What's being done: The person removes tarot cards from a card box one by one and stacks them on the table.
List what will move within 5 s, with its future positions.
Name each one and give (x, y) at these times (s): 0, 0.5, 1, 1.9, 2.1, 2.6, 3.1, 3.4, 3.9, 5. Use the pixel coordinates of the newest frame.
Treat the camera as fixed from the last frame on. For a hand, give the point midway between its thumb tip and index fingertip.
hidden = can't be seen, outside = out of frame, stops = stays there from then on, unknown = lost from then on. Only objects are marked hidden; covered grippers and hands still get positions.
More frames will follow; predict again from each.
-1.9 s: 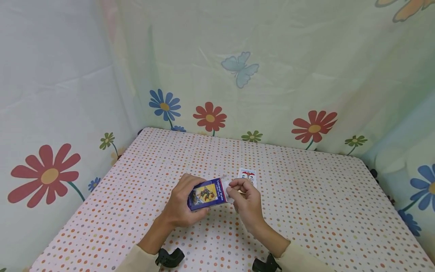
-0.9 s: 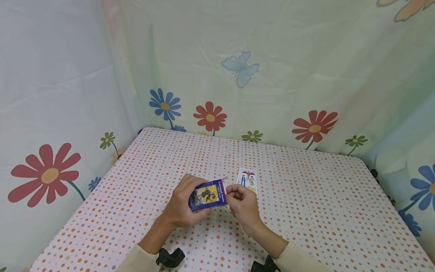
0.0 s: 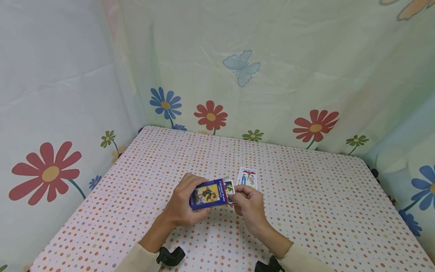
tarot card with blue and white picture: (230, 189) (231, 189) (233, 188) (245, 185) (247, 183) (252, 182) (252, 176) (250, 179) (248, 180) (247, 181)
right hand: (241, 195) (247, 194) (253, 191) (267, 184) (268, 182) (271, 174) (270, 169) (266, 170) (264, 169) (262, 170)

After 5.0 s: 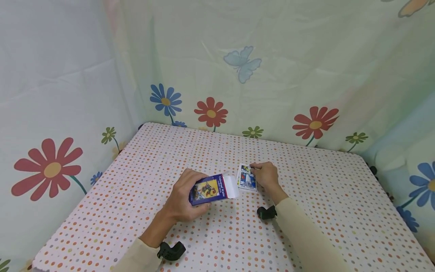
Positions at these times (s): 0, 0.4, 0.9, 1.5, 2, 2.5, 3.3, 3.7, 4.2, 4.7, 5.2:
tarot card with red-robed figure: hidden hidden hidden hidden hidden hidden (227, 184) (231, 184) (234, 185) (236, 182) (238, 180)
right hand: (261, 167) (263, 165) (269, 167) (254, 171) (242, 181) (234, 190) (236, 191) (239, 190) (247, 187) (253, 184) (258, 178)

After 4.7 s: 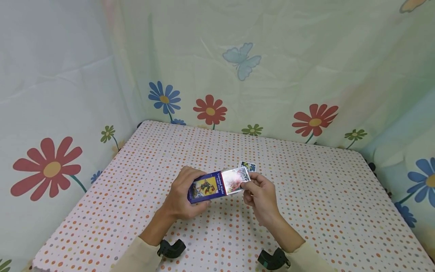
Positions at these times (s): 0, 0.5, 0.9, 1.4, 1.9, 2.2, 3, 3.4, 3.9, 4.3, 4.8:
tarot card with red-robed figure: (236, 180) (238, 177) (241, 175) (244, 172) (250, 171) (250, 171) (248, 174) stops
right hand: (253, 181) (258, 175) (262, 169) (265, 163) (268, 162) (269, 161) (264, 162) (262, 163) (260, 164) (261, 163) (268, 163)

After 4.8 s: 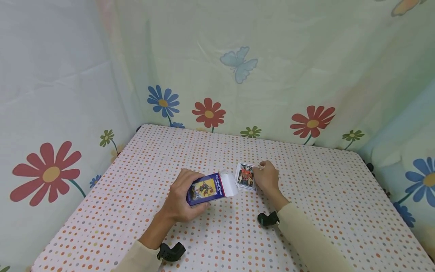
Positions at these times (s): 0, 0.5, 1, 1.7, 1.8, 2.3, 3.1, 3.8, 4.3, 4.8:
tarot card with red-robed figure: (246, 176) (244, 171) (243, 168) (245, 171) (245, 171) (246, 175) stops
right hand: (266, 165) (258, 165) (251, 170) (255, 170) (255, 168) (256, 171) (256, 174) (259, 170) (271, 164) (268, 164)

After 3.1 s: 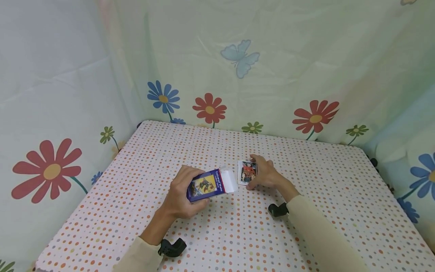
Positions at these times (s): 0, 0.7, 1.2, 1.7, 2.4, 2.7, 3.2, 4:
purple tarot card box: (206, 185) (206, 185) (207, 185) (206, 185) (206, 185) (208, 184) (203, 171) hidden
right hand: (258, 170) (260, 166) (273, 160) (269, 160) (268, 161) (269, 163) (270, 172) unknown

